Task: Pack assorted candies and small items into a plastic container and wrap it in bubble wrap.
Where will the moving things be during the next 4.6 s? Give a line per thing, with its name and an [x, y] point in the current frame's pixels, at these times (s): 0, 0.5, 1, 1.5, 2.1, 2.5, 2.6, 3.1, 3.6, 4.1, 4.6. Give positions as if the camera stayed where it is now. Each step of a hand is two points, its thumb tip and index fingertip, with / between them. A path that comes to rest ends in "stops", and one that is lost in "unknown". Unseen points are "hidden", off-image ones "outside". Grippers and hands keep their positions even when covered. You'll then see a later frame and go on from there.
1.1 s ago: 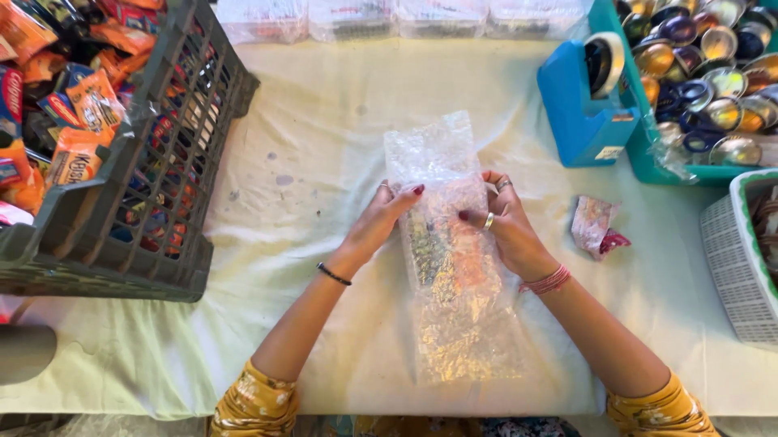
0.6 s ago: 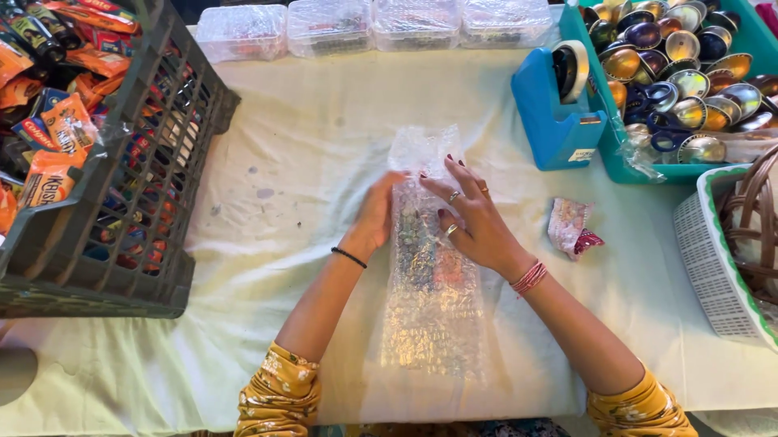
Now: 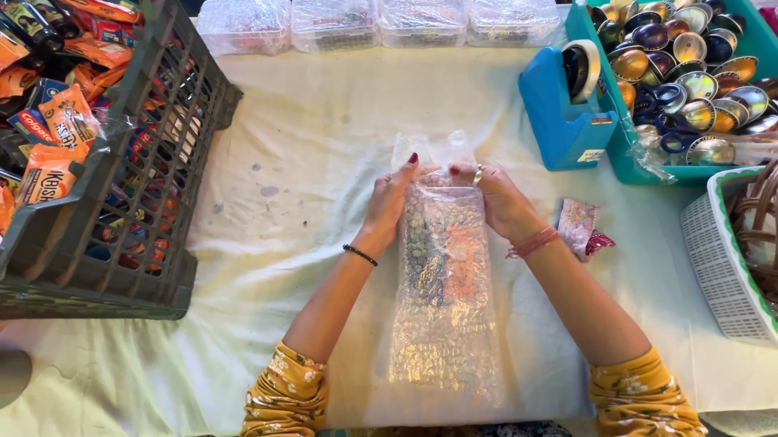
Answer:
bubble-wrapped plastic container of candies: [442, 251] [438, 248] [436, 249] [436, 252] [435, 255] [437, 257] [438, 257] [441, 262] [446, 261] [443, 262] [437, 294]
left hand: [414, 162]/[433, 174] [413, 170]/[419, 166] [411, 169]/[417, 160] [415, 168]/[406, 162] [419, 175]/[412, 171] [426, 183]/[427, 173] [428, 184]/[429, 177] [416, 205]/[420, 177] [427, 219]/[439, 195] [422, 190]/[419, 190] [401, 256]/[431, 201]
right hand: [464, 170]/[460, 163] [457, 167]/[448, 162] [467, 164]/[461, 169] [439, 176]/[443, 161] [441, 176]/[444, 172] [440, 182]/[444, 173] [442, 185]/[445, 171] [436, 202]/[432, 184] [452, 223]/[437, 206] [441, 256]/[442, 205] [438, 293]/[416, 258]

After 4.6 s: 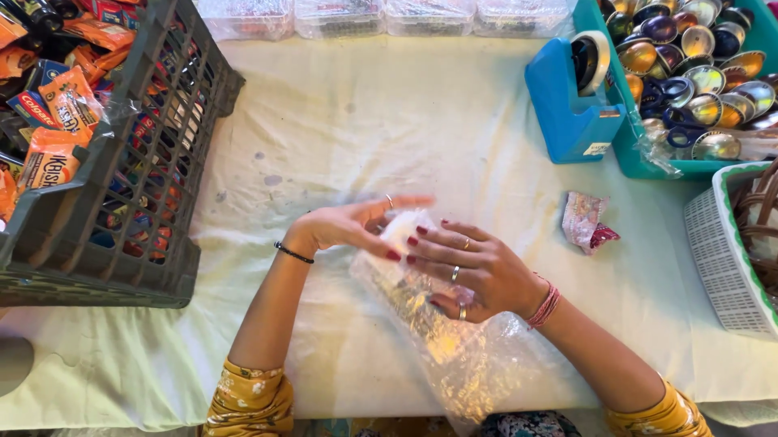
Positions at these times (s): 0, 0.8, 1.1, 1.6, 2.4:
bubble-wrapped plastic container of candies: [432, 291] [457, 161] [455, 165] [439, 199] [432, 200]
left hand: [396, 254]/[426, 198] [434, 213]/[387, 169] [429, 215]/[401, 183] [434, 247]/[391, 208] [450, 295]/[461, 240]
right hand: [433, 290]/[412, 256] [467, 217]/[483, 178] [469, 218]/[485, 174] [459, 252]/[483, 209] [487, 177]/[475, 171]

